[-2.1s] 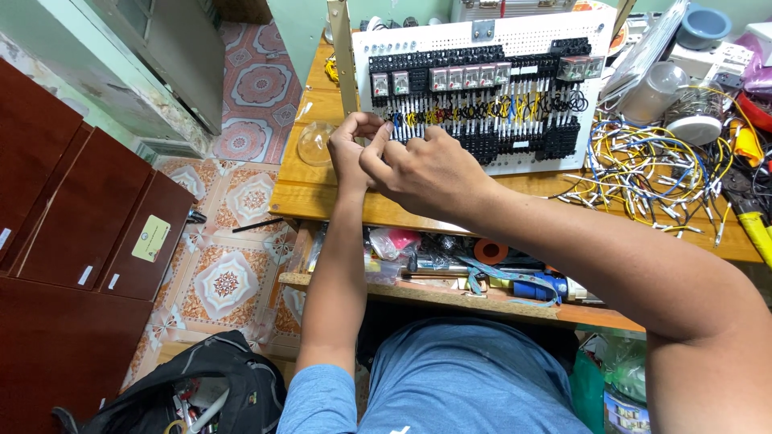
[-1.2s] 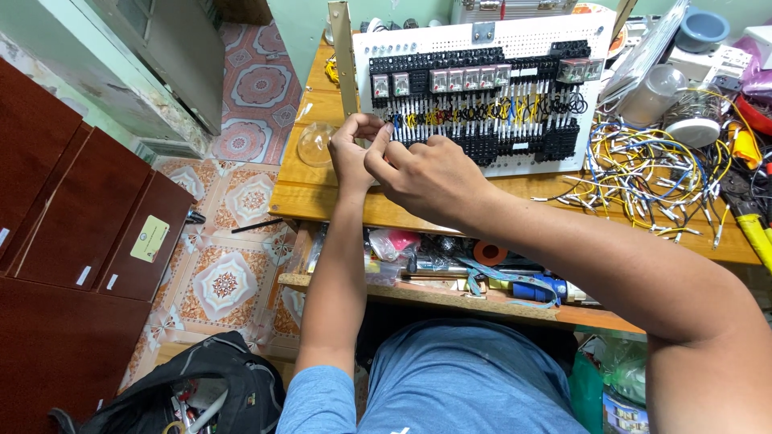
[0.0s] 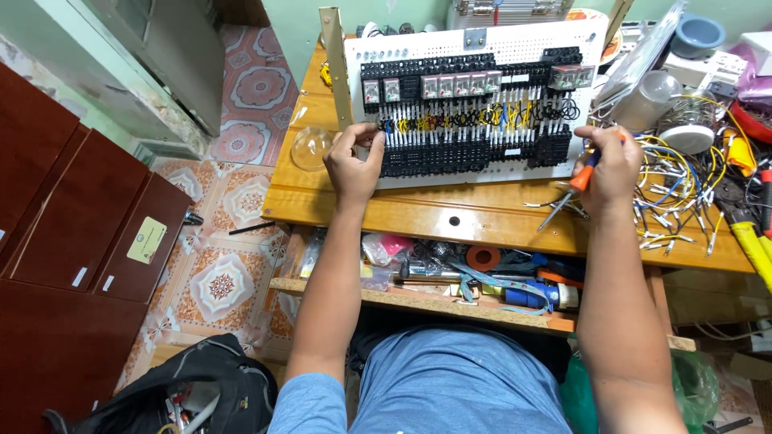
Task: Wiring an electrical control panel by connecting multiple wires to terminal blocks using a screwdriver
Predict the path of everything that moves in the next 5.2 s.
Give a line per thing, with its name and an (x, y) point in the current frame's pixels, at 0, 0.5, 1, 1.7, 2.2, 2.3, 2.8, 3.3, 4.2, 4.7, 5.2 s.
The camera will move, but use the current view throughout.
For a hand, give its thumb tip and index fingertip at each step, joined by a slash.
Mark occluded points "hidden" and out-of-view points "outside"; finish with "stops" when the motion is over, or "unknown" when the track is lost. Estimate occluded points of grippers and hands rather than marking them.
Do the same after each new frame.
orange and blue screwdriver: (578, 183) (571, 186) (565, 191) (566, 191) (565, 192) (564, 192) (565, 191) (565, 190) (508, 223) (483, 255) hidden
left hand: (381, 134)/(375, 128) (382, 139)/(380, 132) (386, 142)/(385, 135) (380, 136)/(380, 132) (378, 133)/(378, 135) (377, 133)/(378, 135) (378, 133)/(379, 137) (372, 127)/(370, 132) (444, 205)/(440, 199) (459, 224)/(456, 217) (465, 237)/(458, 234)
right hand: (596, 133)/(602, 146) (587, 136)/(582, 140) (578, 139)/(576, 153) (576, 142)/(577, 155) (573, 143)/(574, 154) (573, 144)/(574, 155) (575, 143)/(575, 154) (574, 142)/(575, 154) (479, 216)/(470, 209) (468, 229)/(460, 221) (469, 248)/(477, 246)

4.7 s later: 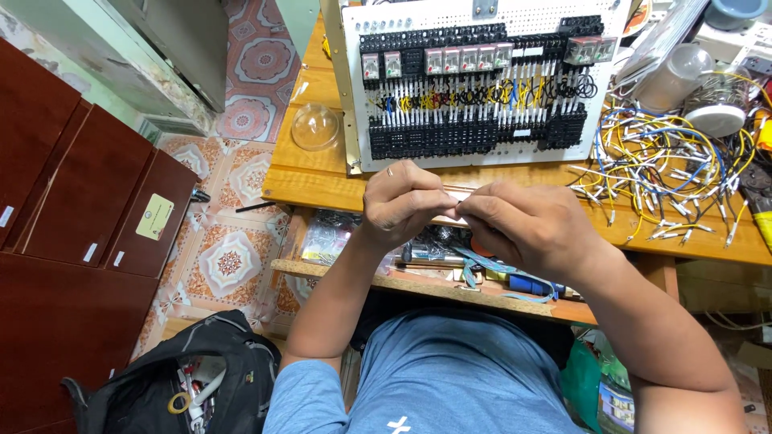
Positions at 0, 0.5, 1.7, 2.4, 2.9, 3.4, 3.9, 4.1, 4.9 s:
orange and blue screwdriver: (482, 245) hidden (525, 261) (590, 294) (629, 310) (635, 322) (644, 325) (640, 326) (635, 326)
left hand: (457, 212)/(455, 204) (464, 225)/(457, 221) (456, 230)/(459, 225) (392, 213)/(394, 216) (378, 200)/(371, 196) (408, 202)/(408, 198) (493, 189)/(514, 185) (528, 197)/(545, 177) (564, 171)/(577, 160)
right hand: (467, 217)/(459, 208) (469, 235)/(478, 234) (484, 228)/(488, 232) (552, 255)/(553, 252) (601, 260)/(606, 264) (615, 270)/(617, 276) (632, 270)/(631, 275) (628, 271)/(623, 272) (614, 274)/(613, 271)

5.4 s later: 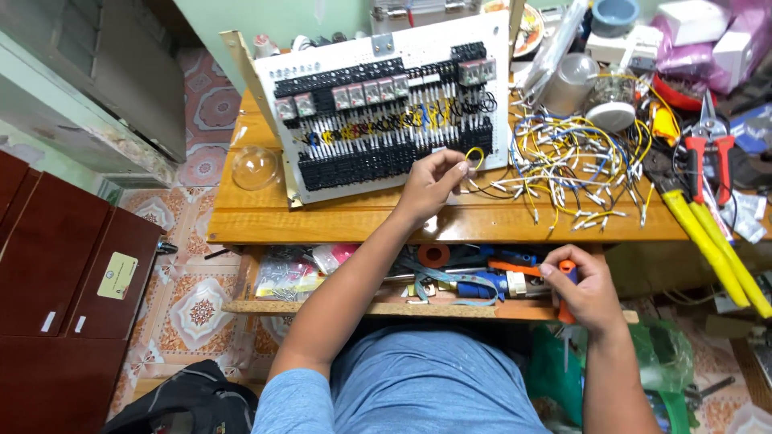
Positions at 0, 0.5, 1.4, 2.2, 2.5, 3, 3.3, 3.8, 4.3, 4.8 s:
orange and blue screwdriver: (566, 315) (457, 221) (461, 227) (465, 228) (466, 228) (467, 227) (466, 227) (461, 228) (460, 235) (461, 227)
short yellow wire with white ends: (475, 154) (418, 178) (413, 173) (427, 201) (426, 208) (424, 208) (424, 207) (419, 204) (420, 192) (425, 194)
left hand: (467, 166)/(472, 161) (418, 185)/(423, 181) (416, 185)/(416, 181) (420, 196)/(431, 192) (422, 201)/(430, 199) (421, 200)/(424, 193) (422, 202)/(425, 192) (416, 194)/(420, 188) stops
right hand: (543, 268)/(542, 267) (421, 204)/(416, 181) (444, 184)/(441, 171) (443, 191)/(439, 176) (443, 188)/(439, 173) (444, 187)/(439, 177) (443, 189)/(435, 180) (435, 196)/(427, 194) (429, 203)/(429, 196) (435, 187)/(438, 181)

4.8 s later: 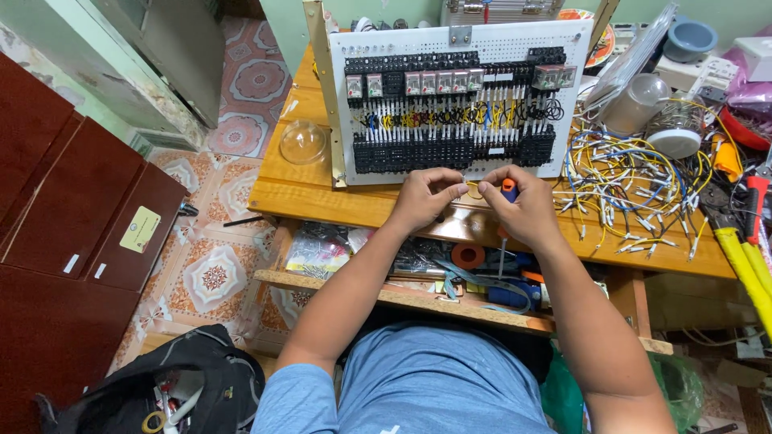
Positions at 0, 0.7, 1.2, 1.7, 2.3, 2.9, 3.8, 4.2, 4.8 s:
short yellow wire with white ends: (473, 190) (360, 122) (359, 127) (361, 123) (361, 121) (363, 119) hidden hidden hidden
left hand: (466, 188)/(465, 179) (352, 123)/(348, 120) (355, 122)/(350, 119) (361, 115)/(358, 118) (359, 121)/(358, 124) (357, 110)/(356, 115) (358, 117)/(358, 122) (356, 120)/(356, 125) (358, 121)/(359, 128)
right hand: (484, 185)/(487, 179) (483, 180)/(484, 176) (475, 186)/(477, 180) (468, 192)/(472, 184) (466, 195)/(466, 189) stops

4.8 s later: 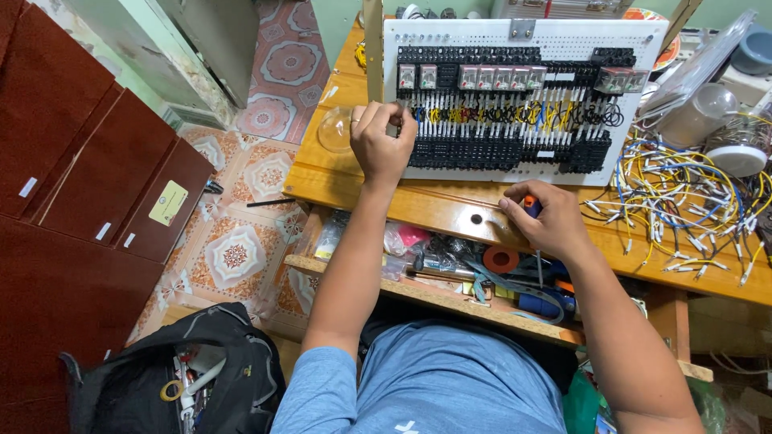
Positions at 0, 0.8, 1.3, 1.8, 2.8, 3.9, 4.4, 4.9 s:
orange and blue screwdriver: (536, 241) (535, 240) (536, 241) (535, 241) (505, 176) (421, 114) hidden hidden
left hand: (403, 112)/(403, 120) (406, 113)/(403, 120) (405, 111)/(404, 119) (402, 109)/(406, 117) (407, 102)/(409, 107) (406, 104)/(406, 104) (402, 111)/(404, 105) (402, 110)/(399, 105)
right hand: (505, 201)/(506, 193) (502, 202)/(506, 195) (503, 203)/(506, 195) (503, 203)/(505, 195) (518, 169)/(530, 154) (429, 103)/(423, 98) (400, 104)/(386, 87) (394, 93)/(372, 75)

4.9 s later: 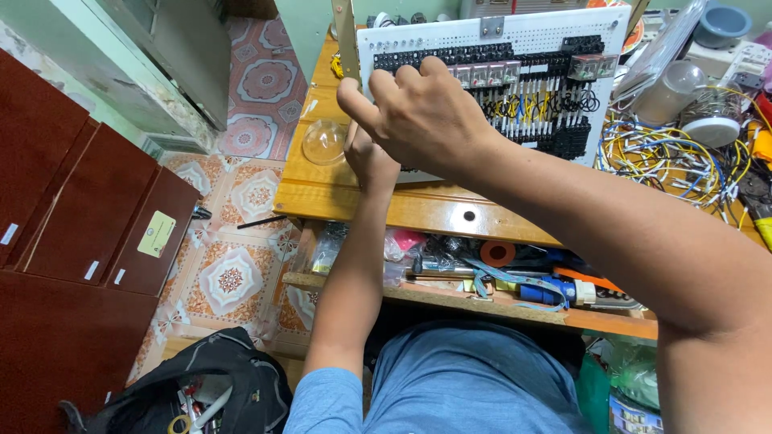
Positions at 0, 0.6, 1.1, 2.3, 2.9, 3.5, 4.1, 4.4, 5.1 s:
orange and blue screwdriver: hidden hidden hidden (400, 129) (493, 165) (509, 187) (500, 189) stops
left hand: (385, 119)/(382, 113) (386, 123)/(378, 117) (383, 118)/(379, 109) (380, 118)/(386, 117) (386, 130)/(387, 117) (385, 125)/(377, 113) (389, 127)/(380, 117) (386, 130)/(383, 127) (387, 131)/(384, 131)
right hand: (378, 103)/(354, 88) (375, 109)/(360, 105) (387, 108)/(369, 96) (378, 118)/(403, 112) (505, 156)/(510, 155) (522, 173)/(525, 173) (515, 175)/(519, 173) (513, 176)/(518, 175) (508, 179)/(514, 178)

